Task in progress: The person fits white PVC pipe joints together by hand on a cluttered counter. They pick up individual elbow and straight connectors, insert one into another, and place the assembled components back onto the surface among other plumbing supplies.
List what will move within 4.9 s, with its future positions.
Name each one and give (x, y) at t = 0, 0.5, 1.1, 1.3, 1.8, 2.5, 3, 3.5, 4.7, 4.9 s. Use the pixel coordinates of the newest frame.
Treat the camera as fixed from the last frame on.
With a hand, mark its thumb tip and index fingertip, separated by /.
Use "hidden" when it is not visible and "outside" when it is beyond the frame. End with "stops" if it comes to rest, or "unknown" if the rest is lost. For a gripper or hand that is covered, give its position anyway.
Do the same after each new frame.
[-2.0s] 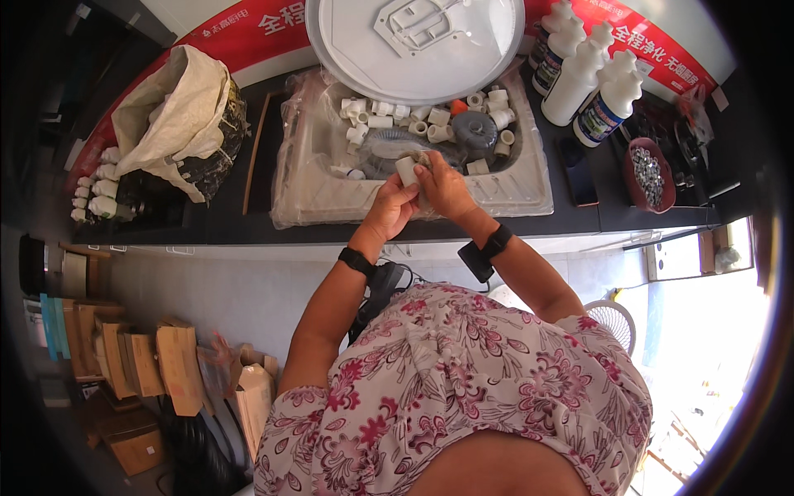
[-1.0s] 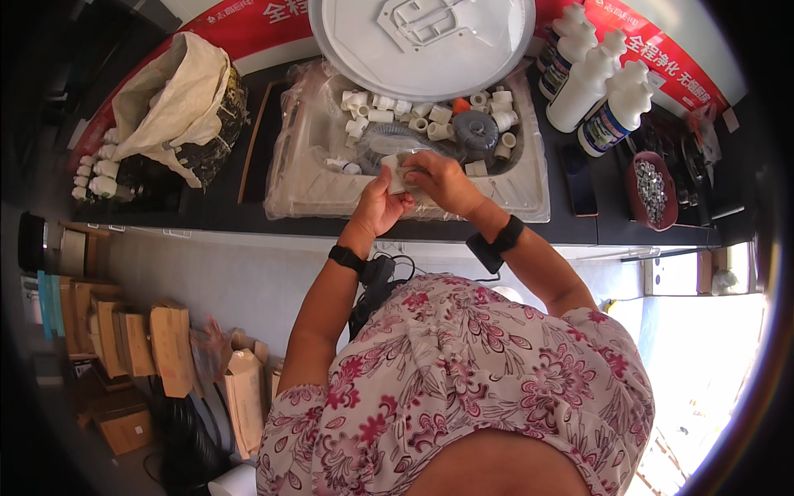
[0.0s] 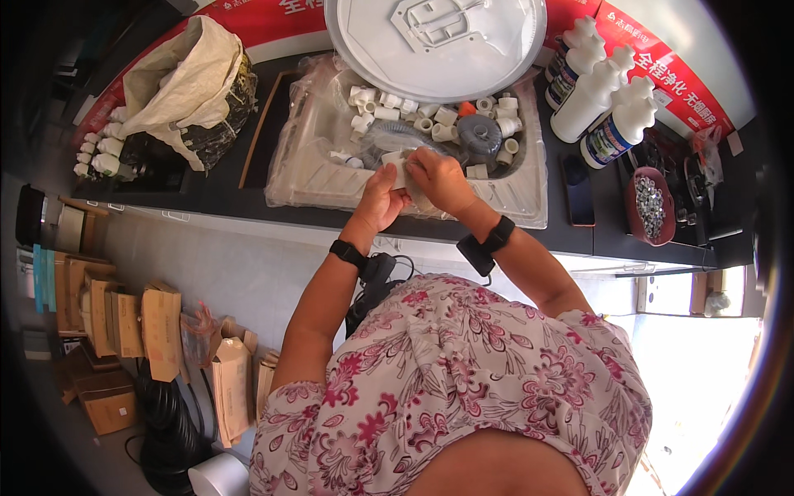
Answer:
white PVC pipe fitting: (395, 169) (398, 168) (398, 168) (402, 171) (400, 174) (399, 180) (396, 174) (400, 171) (405, 183) (406, 181)
right hand: (411, 169)/(416, 165) (416, 154)/(419, 149) (408, 160)/(417, 152) (420, 152)/(421, 147) (410, 156)/(414, 154) (406, 164)/(408, 158) (412, 168)/(407, 154) (416, 153)/(420, 147) (409, 170)/(414, 156) (410, 165)/(417, 157)

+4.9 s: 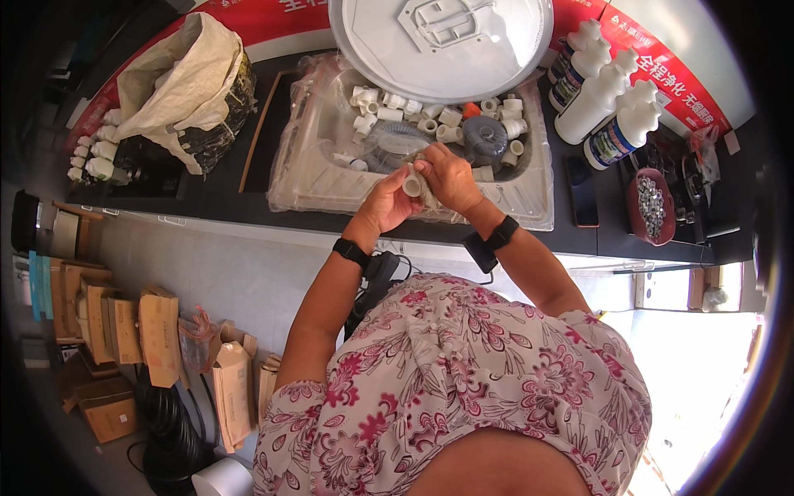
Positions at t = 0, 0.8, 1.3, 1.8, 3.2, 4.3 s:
small beige cleaning rag: (427, 188) (431, 197) (429, 197) (428, 197) (425, 180) (438, 177)
left hand: (401, 167)/(418, 171) (414, 175)/(425, 170) (417, 176)/(426, 170) (401, 164)/(421, 168) (415, 178)/(421, 165) (402, 164)/(427, 175)
right hand: (417, 168)/(423, 160) (425, 174)/(429, 166) (428, 171)/(434, 168) (424, 178)/(432, 167) (425, 169)/(436, 164) (434, 167)/(442, 167)

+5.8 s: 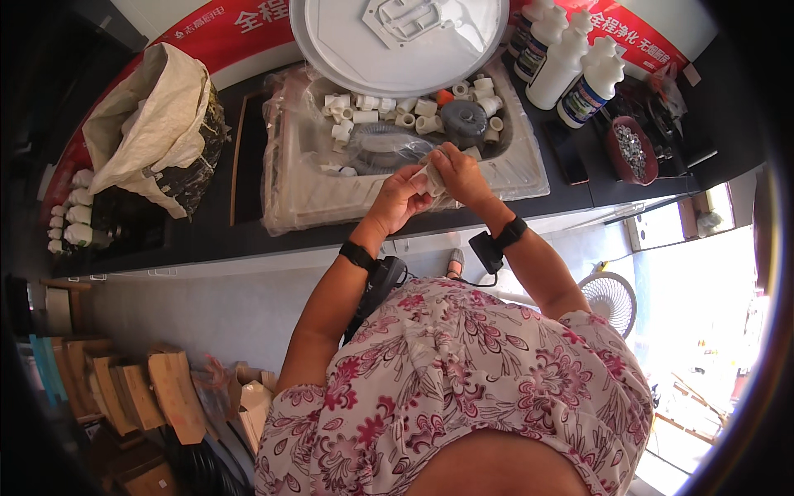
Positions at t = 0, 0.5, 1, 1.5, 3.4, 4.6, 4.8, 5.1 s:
small beige cleaning rag: (435, 177) (432, 166) (429, 162) (444, 157) (420, 155) (434, 153) (437, 151) (432, 155)
left hand: (422, 176)/(430, 171) (426, 183)/(432, 175) (428, 185)/(431, 174) (421, 178)/(426, 168) (411, 171)/(422, 165) (397, 161)/(422, 168) stops
right hand: (434, 156)/(438, 156) (425, 162)/(432, 151) (427, 163)/(433, 156) (432, 147)/(438, 150) (413, 164)/(423, 144) (420, 161)/(424, 152) stops

